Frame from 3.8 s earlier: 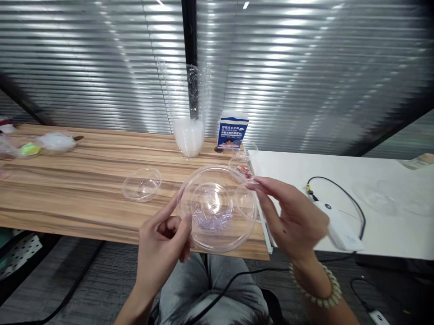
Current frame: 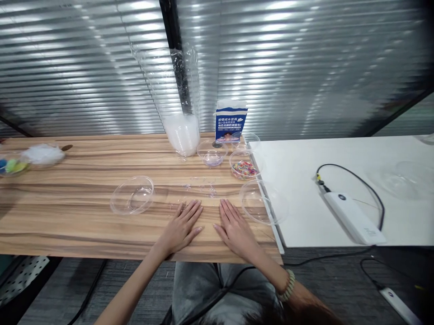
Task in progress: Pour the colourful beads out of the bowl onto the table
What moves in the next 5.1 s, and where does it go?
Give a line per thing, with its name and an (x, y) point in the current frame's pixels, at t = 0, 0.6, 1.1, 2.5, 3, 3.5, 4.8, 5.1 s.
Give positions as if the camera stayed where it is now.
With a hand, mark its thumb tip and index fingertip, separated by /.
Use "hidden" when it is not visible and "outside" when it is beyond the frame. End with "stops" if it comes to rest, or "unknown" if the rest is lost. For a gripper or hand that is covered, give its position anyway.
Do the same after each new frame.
left hand: (200, 229)/(204, 208) (210, 218)/(210, 198) (210, 211)/(212, 194) (211, 192)/(213, 193) (208, 205)/(209, 190) (203, 202)/(209, 187) (210, 217)/(216, 200) (198, 220)/(201, 202)
right hand: (216, 225)/(219, 205) (214, 216)/(217, 198) (213, 214)/(212, 204) (226, 212)/(217, 208) (217, 216)/(210, 206) (214, 220)/(207, 211) (219, 217)/(215, 206) (213, 214)/(209, 202)

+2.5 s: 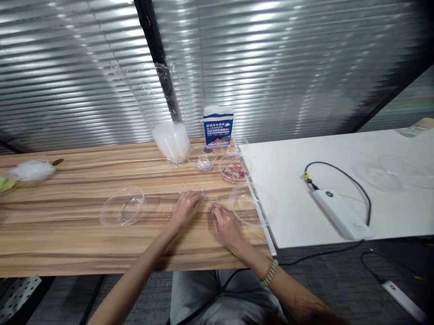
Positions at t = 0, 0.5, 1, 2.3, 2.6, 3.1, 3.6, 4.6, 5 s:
left hand: (203, 198)/(205, 199) (201, 212)/(200, 196) (196, 209)/(201, 193) (203, 223)/(207, 206) (191, 228)/(193, 209) (199, 202)/(197, 186) (198, 208)/(201, 189) (193, 216)/(198, 203) (187, 213)/(189, 198)
right hand: (218, 217)/(209, 214) (210, 222)/(202, 212) (207, 226)/(200, 217) (211, 223)/(207, 212) (205, 220)/(202, 208) (202, 220)/(199, 204) (204, 220)/(203, 209) stops

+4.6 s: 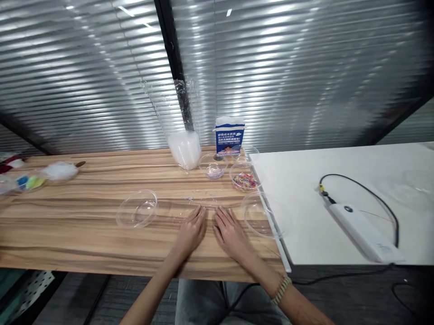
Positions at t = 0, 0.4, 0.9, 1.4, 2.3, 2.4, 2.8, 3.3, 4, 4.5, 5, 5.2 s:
left hand: (203, 223)/(208, 210) (197, 219)/(199, 204) (193, 230)/(194, 215) (191, 231)/(193, 217) (214, 207)/(218, 194) (210, 206)/(216, 193) (213, 210)/(216, 194) (213, 210)/(216, 194) (202, 207)/(209, 191) (206, 208)/(214, 195) (211, 221)/(220, 210) (212, 221)/(219, 206)
right hand: (216, 227)/(212, 216) (214, 227)/(212, 214) (212, 227)/(212, 211) (218, 224)/(219, 212) (221, 224)/(219, 212) (221, 224)/(218, 212) (220, 223)/(216, 212) (221, 224)/(215, 213) (224, 222)/(221, 206) stops

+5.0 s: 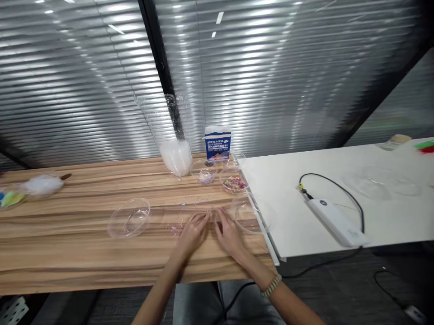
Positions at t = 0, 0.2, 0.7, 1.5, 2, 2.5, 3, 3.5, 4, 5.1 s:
left hand: (205, 224)/(213, 212) (206, 224)/(211, 209) (205, 211)/(210, 198) (203, 165)/(207, 160) (209, 216)/(214, 203) (208, 217)/(212, 207) (190, 242)/(193, 225) (173, 201)/(178, 198) stops
right hand: (218, 222)/(215, 208) (218, 222)/(216, 208) (218, 221)/(215, 206) (216, 221)/(212, 205) (212, 222)/(213, 206) (210, 226)/(207, 210) (210, 225)/(208, 215) (200, 224)/(197, 213) (186, 216)/(183, 210) (177, 226)/(176, 225)

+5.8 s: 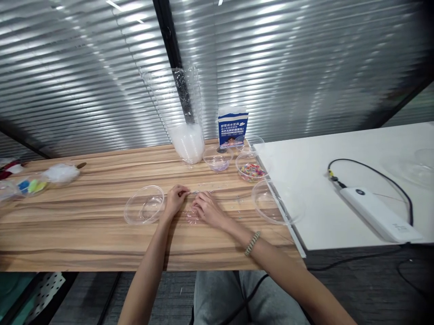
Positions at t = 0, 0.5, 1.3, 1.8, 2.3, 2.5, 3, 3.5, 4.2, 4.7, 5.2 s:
left hand: (189, 191)/(189, 192) (190, 191)/(192, 193) (195, 192)/(197, 195) (206, 159)/(208, 156) (195, 192)/(195, 190) (195, 192)/(196, 191) (194, 194)/(195, 193) (193, 192)/(196, 193) (201, 188)/(206, 186) (197, 190)/(199, 191) (209, 191)/(208, 191)
right hand: (195, 205)/(194, 207) (229, 192)/(223, 194) (229, 191)/(224, 191) (228, 192)/(222, 192) (215, 195)/(212, 197) (206, 195)/(206, 194) (203, 194)/(202, 193) (234, 186)/(229, 188) (223, 182)/(218, 183) (210, 194)/(209, 195) (212, 193)/(210, 192)

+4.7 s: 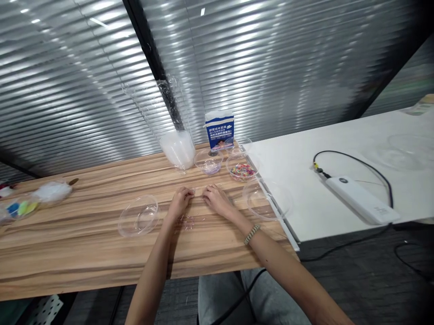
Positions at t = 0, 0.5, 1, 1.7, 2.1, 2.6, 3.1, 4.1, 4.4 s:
left hand: (192, 195)/(194, 196) (202, 195)/(202, 195) (210, 198)/(211, 197) (199, 213)/(198, 215) (206, 202)/(206, 204) (211, 204)/(211, 204) (216, 192)/(217, 195) (175, 185)/(188, 187) (185, 192)/(186, 195)
right hand: (204, 197)/(204, 199) (206, 196)/(205, 196) (227, 187)/(222, 190) (225, 176)/(218, 176) (231, 167)/(227, 164) (236, 165)/(233, 162) (232, 167)/(228, 164) (218, 181)/(213, 179) (217, 184)/(211, 181)

